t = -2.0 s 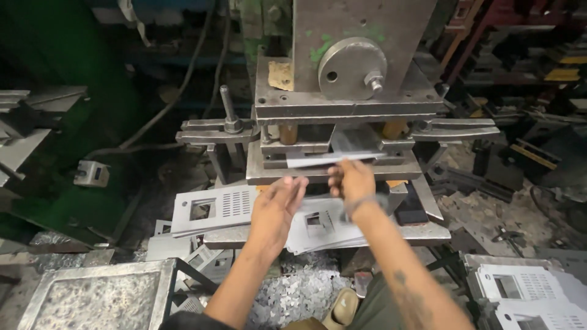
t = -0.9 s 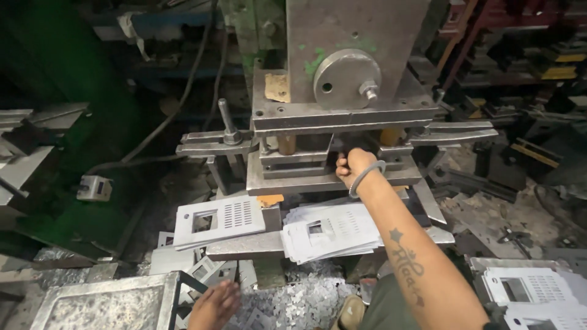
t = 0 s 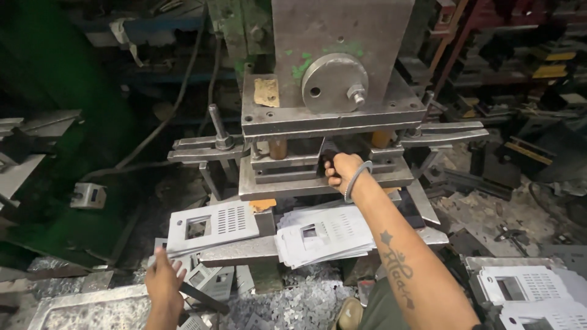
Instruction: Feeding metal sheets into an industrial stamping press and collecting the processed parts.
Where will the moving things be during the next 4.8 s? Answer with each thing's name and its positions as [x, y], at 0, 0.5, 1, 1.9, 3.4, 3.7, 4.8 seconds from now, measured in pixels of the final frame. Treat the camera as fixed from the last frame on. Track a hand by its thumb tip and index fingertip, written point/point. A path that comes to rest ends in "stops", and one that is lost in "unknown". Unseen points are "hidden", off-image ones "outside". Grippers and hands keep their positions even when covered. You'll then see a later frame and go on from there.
slotted gray metal sheet: [339, 148] [337, 153] [328, 179] [329, 234] [329, 234] [329, 234] hidden
slotted gray metal sheet: [212, 225] [192, 239] [191, 254] [331, 168] [324, 155] [319, 157] [280, 248]
slotted gray metal sheet: hidden hidden [214, 220] [214, 220] [201, 230] [200, 237] [286, 215]
left hand: [157, 254]/[168, 257] [148, 263]/[152, 264] [144, 290]/[151, 288] [281, 197]/[291, 194] [155, 261]/[158, 258] [154, 268]/[160, 265] [220, 238]/[234, 233]
right hand: [333, 163]/[329, 159] [333, 163]/[329, 161] [347, 187]/[343, 193] [341, 170]/[334, 174] [338, 164]/[333, 157] [338, 164]/[332, 156] [341, 246]/[333, 248]

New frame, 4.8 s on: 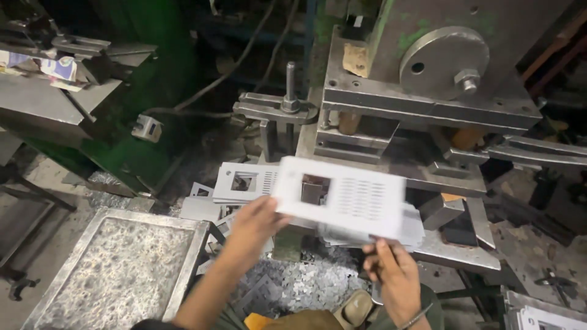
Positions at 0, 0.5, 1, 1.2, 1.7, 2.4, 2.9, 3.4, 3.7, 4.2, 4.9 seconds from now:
slotted gray metal sheet: [338, 197] [411, 141] [415, 142] [412, 141] [408, 144] [406, 147] [393, 196] [370, 230] stops
slotted gray metal sheet: [249, 182] [249, 182] [249, 182] [249, 182] [249, 182] [249, 182] [251, 191] [210, 200] [258, 200] [375, 159] [415, 138]
left hand: [270, 201]/[282, 200] [330, 189]/[340, 189] [218, 210]/[222, 208] [200, 200]/[201, 201] [209, 195]/[210, 198] [218, 199]/[215, 204] [209, 196]/[208, 199] [168, 214]/[178, 212] [199, 210]/[213, 208] [347, 177]/[356, 173] [318, 195]/[326, 195]
right hand: [384, 243]/[374, 243] [402, 153]/[392, 153] [405, 156]/[400, 152] [402, 158]/[397, 153] [399, 158]/[393, 153] [402, 157]/[395, 149] [412, 215]/[407, 220] [386, 254]/[375, 261] [369, 253]/[359, 253] [401, 161]/[398, 163] [410, 150]/[406, 142]

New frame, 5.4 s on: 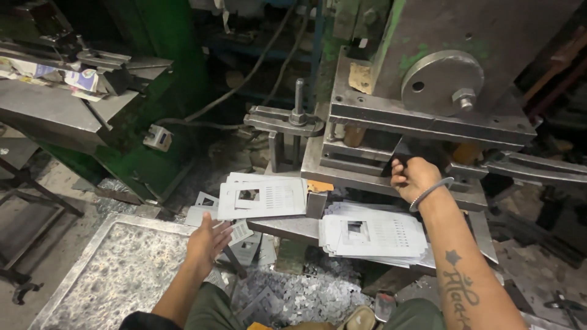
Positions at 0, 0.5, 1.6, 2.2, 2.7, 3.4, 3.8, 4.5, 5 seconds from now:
slotted gray metal sheet: [411, 150] [412, 153] [409, 161] [404, 209] [373, 239] stops
slotted gray metal sheet: [261, 198] [262, 198] [245, 207] [226, 211] [365, 195] [418, 155] [416, 151] [408, 162] [407, 200]
slotted gray metal sheet: hidden hidden hidden [267, 199] [267, 199] [267, 199] [267, 199] [255, 206] [225, 201]
left hand: [209, 216]/[223, 221] [220, 219]/[225, 220] [199, 229]/[203, 228] [179, 240]/[187, 236] [307, 201]/[316, 201] [271, 245]/[278, 246] [206, 255]/[214, 257] [222, 224]/[226, 224] [189, 229]/[196, 227]
right hand: [405, 169]/[400, 160] [406, 172]/[403, 162] [405, 173]/[399, 163] [424, 233]/[416, 234] [394, 242]/[382, 240] [415, 167]/[405, 165] [409, 171]/[404, 162] [412, 170]/[406, 160] [428, 224]/[421, 220]

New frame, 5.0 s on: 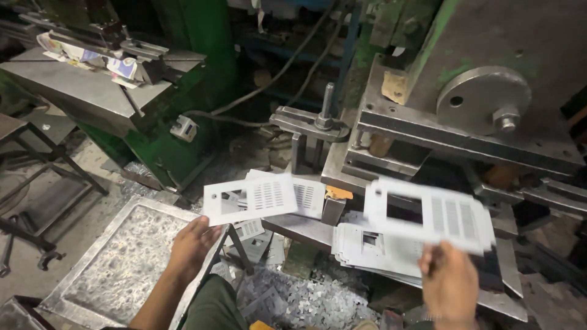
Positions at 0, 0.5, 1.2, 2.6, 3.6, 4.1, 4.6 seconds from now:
slotted gray metal sheet: [427, 215] [390, 250] [390, 250] [390, 250] [390, 250] [390, 250] hidden
slotted gray metal sheet: [249, 198] [375, 213] [437, 171] [439, 168] [434, 172] [421, 183] [394, 254]
slotted gray metal sheet: [303, 195] [303, 195] [303, 195] [284, 195] [281, 199] [272, 205] [377, 214]
left hand: [205, 219]/[211, 217] [306, 209]/[318, 211] [310, 221]/[317, 222] [244, 198]/[240, 202] [230, 207]/[237, 215] [224, 219]/[230, 220] [291, 213]/[301, 213]
right hand: [445, 241]/[438, 236] [406, 268]/[397, 264] [436, 180]/[430, 177] [428, 182]/[422, 176] [428, 182]/[423, 174] [432, 188]/[429, 192] [404, 274]/[393, 277]

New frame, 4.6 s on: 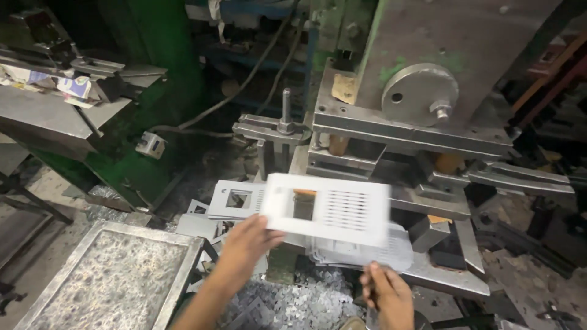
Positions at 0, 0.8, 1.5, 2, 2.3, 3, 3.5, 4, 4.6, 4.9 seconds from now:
slotted gray metal sheet: [326, 208] [402, 160] [400, 162] [399, 167] [382, 182] [366, 246] stops
slotted gray metal sheet: [244, 199] [244, 199] [252, 201] [250, 212] [238, 216] [365, 204] [402, 162] [400, 162] [399, 166] [399, 167]
left hand: [260, 217]/[271, 216] [242, 238]/[253, 241] [230, 204]/[216, 205] [206, 230]/[207, 230] [197, 235]/[206, 237] [300, 206]/[312, 207] [313, 218]/[323, 218] [212, 223]/[212, 226] [209, 211]/[208, 213] [203, 221]/[208, 228]
right hand: [376, 264]/[368, 268] [392, 174]/[387, 167] [392, 178]/[386, 170] [397, 176]/[391, 166] [402, 188]/[398, 191] [380, 248]/[368, 245] [391, 171]/[381, 171] [392, 177]/[388, 169] [391, 178]/[387, 170] [393, 173]/[389, 166]

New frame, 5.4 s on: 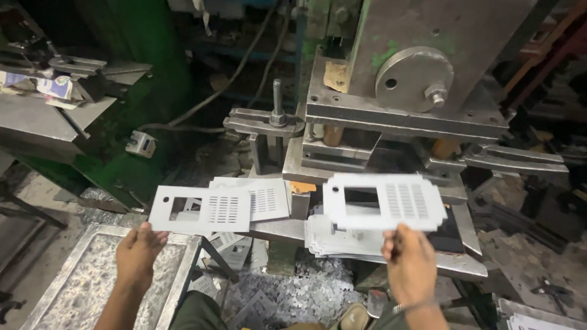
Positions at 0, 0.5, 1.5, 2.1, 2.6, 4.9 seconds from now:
slotted gray metal sheet: [384, 202] [359, 234] [359, 234] [359, 234] [359, 234] hidden
slotted gray metal sheet: [199, 210] [358, 199] [395, 147] [392, 152] [375, 162] [364, 234]
slotted gray metal sheet: [258, 198] [258, 198] [258, 198] [246, 203] [243, 203] [232, 208]
left hand: [146, 225]/[156, 225] [284, 200]/[297, 202] [190, 237]/[205, 240] [196, 221]/[205, 227] [197, 218]/[204, 229] [191, 244]/[194, 243]
right hand: [403, 225]/[396, 229] [369, 240]/[357, 241] [387, 163]/[381, 156] [387, 165]/[380, 156] [392, 166]/[390, 170] unknown

